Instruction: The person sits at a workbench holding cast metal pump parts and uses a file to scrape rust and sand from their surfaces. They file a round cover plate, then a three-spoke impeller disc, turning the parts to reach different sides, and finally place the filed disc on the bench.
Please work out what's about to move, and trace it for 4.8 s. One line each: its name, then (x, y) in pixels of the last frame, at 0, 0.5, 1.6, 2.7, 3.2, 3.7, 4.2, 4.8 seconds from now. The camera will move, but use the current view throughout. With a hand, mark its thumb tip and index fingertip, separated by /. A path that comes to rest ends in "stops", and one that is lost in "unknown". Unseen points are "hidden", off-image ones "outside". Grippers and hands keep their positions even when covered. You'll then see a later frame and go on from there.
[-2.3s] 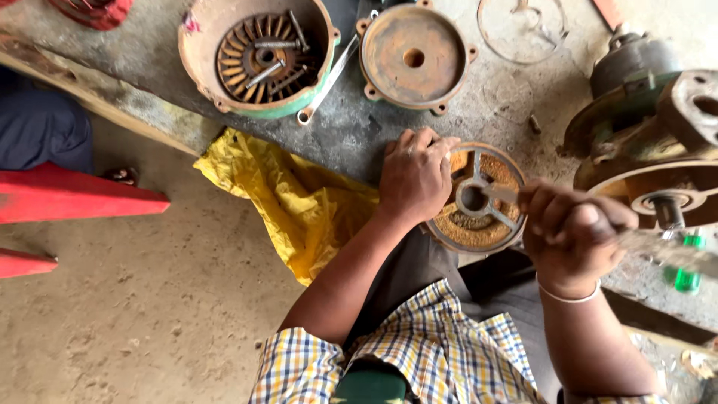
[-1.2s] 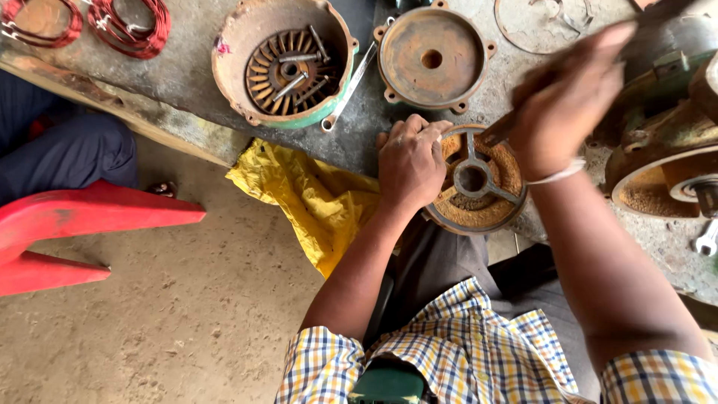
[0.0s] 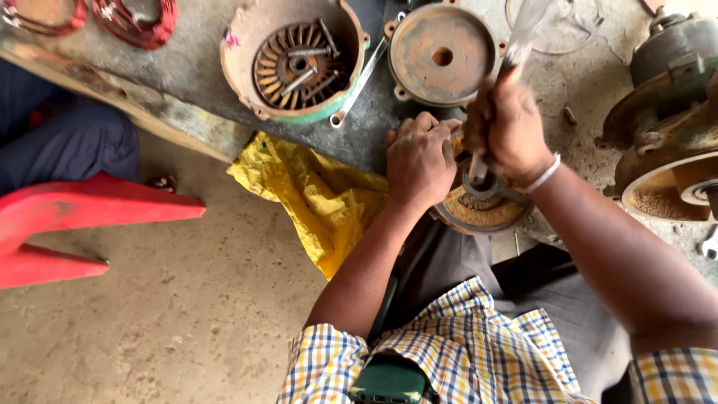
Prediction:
long flat metal file: (509, 70) (493, 81) (673, 133) (632, 202) (644, 221) (637, 215) (626, 200) (635, 161)
right hand: (541, 52)/(511, 107) (521, 74)/(490, 121) (710, 144)/(628, 172) (590, 188)/(575, 188) (583, 194)/(574, 208) (607, 196)/(584, 210) (584, 174)/(576, 197) (550, 136)/(541, 140)

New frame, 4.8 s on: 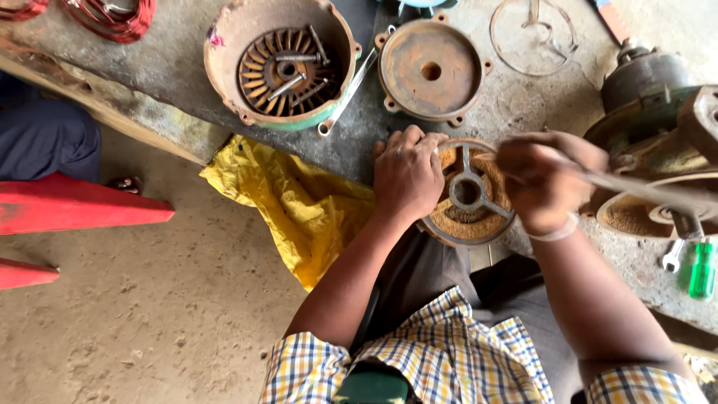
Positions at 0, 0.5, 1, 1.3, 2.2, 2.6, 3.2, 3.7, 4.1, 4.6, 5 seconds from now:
rusty three-spoke metal disc: (467, 192) (464, 190) (462, 189) (469, 185) (474, 179) (475, 176) (472, 172) (481, 164) (482, 164) (491, 174) (491, 174)
long flat metal file: (606, 180) (603, 131) (441, 78) (399, 129) (581, 282) (584, 287) (597, 230) (590, 243) (584, 254) (609, 282) (629, 314)
left hand: (434, 152)/(443, 140) (403, 140)/(415, 116) (438, 237)/(394, 159) (437, 236)/(379, 157) (455, 230)/(412, 162) (455, 231)/(413, 163) (447, 223)/(440, 180) (498, 232)/(480, 207) (455, 219)/(448, 144) (495, 235)/(456, 182) (476, 230)/(462, 180)
right hand: (530, 153)/(520, 156) (538, 110)/(535, 139) (411, 98)/(414, 111) (377, 153)/(383, 161) (558, 252)/(527, 253) (527, 249)/(516, 253) (601, 237)/(565, 210) (638, 280)/(582, 253) (565, 240)/(524, 241) (580, 268)/(545, 263) (616, 301)/(572, 294)

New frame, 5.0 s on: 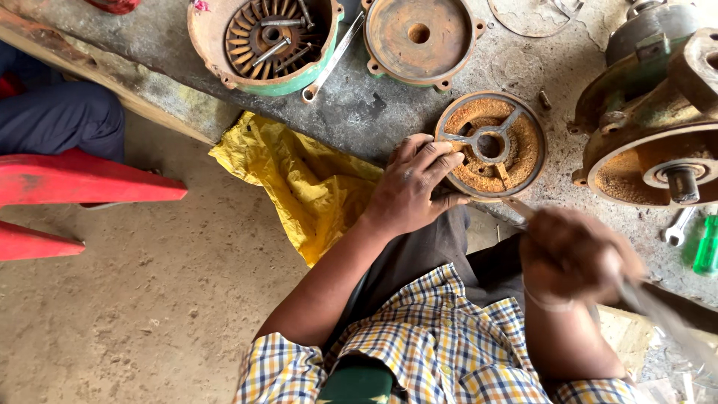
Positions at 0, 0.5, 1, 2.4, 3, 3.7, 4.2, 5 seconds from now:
long flat metal file: (623, 286) (583, 289) (587, 282) (622, 292) (559, 254) (562, 245) (625, 248) (640, 288)
left hand: (472, 204)/(459, 153) (473, 200)/(460, 148) (471, 198)/(451, 136) (504, 211)/(488, 164) (464, 205)/(441, 122) (464, 204)/(451, 123) (485, 213)/(466, 169) (488, 208)/(470, 168)
right hand: (608, 272)/(566, 268) (549, 247)/(527, 257) (547, 215)/(542, 243) (596, 264)/(576, 272) (523, 213)/(515, 226) (520, 204)/(517, 220) (663, 277)/(586, 251) (635, 265)/(593, 272)

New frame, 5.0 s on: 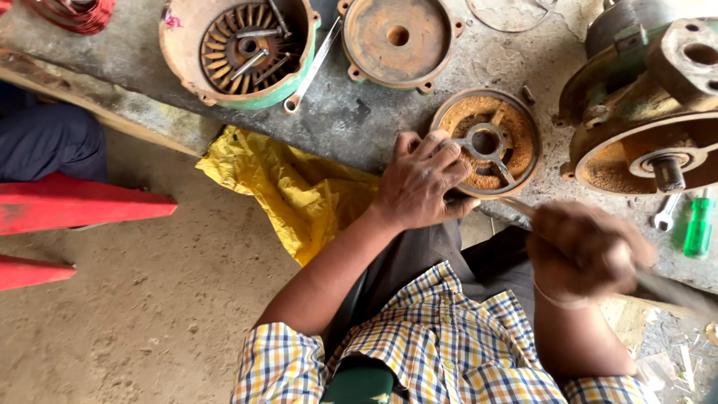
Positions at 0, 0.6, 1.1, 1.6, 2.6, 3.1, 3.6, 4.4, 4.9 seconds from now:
long flat metal file: (634, 275) (630, 294) (600, 289) (603, 263) (643, 269) (619, 280) (597, 273) (596, 244) (635, 274)
left hand: (480, 204)/(460, 165) (481, 204)/(461, 169) (480, 204)/(458, 170) (481, 202)/(458, 169) (480, 205)/(459, 168) (482, 200)/(464, 149) (483, 197)/(465, 149) (481, 199)/(465, 144) (472, 213)/(459, 171)
right hand: (628, 254)/(587, 262) (578, 244)/(568, 261) (570, 263)/(558, 271) (583, 237)/(575, 255) (584, 237)/(565, 234) (566, 233)/(555, 247) (561, 238)/(545, 245) (561, 217)/(543, 225) (615, 253)/(576, 258)

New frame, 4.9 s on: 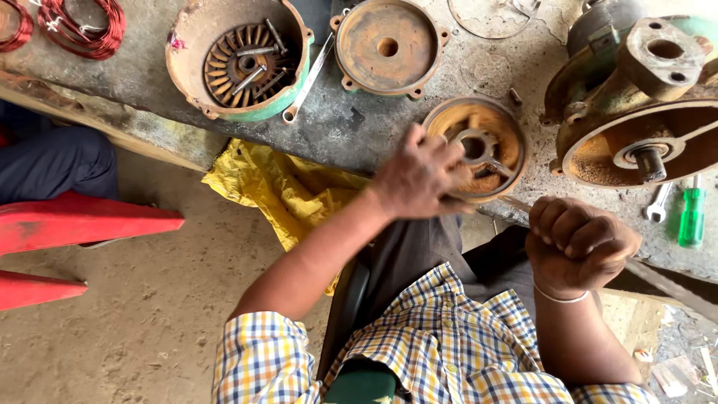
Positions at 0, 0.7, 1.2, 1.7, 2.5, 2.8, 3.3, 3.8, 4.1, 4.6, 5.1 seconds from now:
rusty three-spoke metal disc: (473, 148) (466, 156) (469, 156) (469, 154) (447, 119) (406, 124) (391, 133) (369, 147) (311, 181) (291, 248) (291, 285)
long flat metal file: (630, 265) (604, 271) (620, 279) (611, 267) (644, 313) (600, 288) (585, 280) (581, 283) (572, 277) (527, 284) (583, 330)
left hand: (470, 215)/(456, 174) (484, 218)/(459, 182) (468, 221)/(449, 171) (471, 216)/(442, 168) (439, 103)/(415, 92) (360, 81)/(364, 101) (342, 112)/(349, 115) (318, 141)/(322, 132) (243, 173)/(260, 172) (257, 235)/(254, 238) (285, 271)/(278, 274)
right hand: (609, 244)/(573, 253) (566, 248)/(563, 263) (558, 236)/(546, 240) (567, 236)/(560, 254) (634, 293)/(614, 312) (602, 282)/(590, 307) (591, 274)/(580, 302) (587, 272)/(579, 301) (575, 271)/(560, 289) (536, 300)/(544, 283) (611, 355)/(617, 339)

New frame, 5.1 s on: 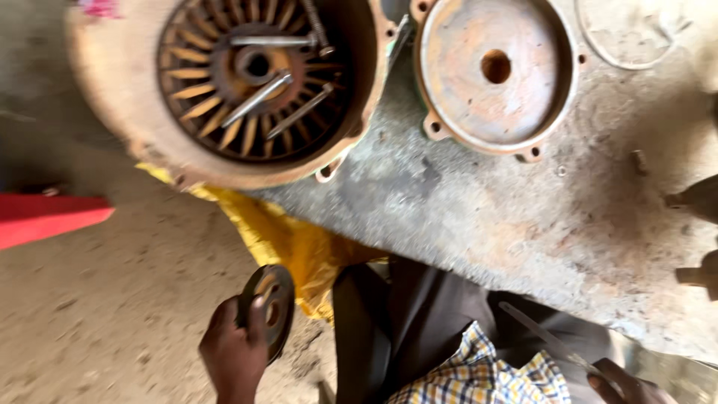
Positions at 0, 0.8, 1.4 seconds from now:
rusty three-spoke metal disc: (267, 314) (398, 236) (466, 171)
long flat metal file: (559, 348) (517, 294) (502, 292)
left hand: (260, 298)/(250, 298) (320, 220)/(344, 190) (367, 174)/(344, 141)
right hand: (584, 376)/(589, 359) (523, 313)/(531, 299) (516, 318)/(520, 302)

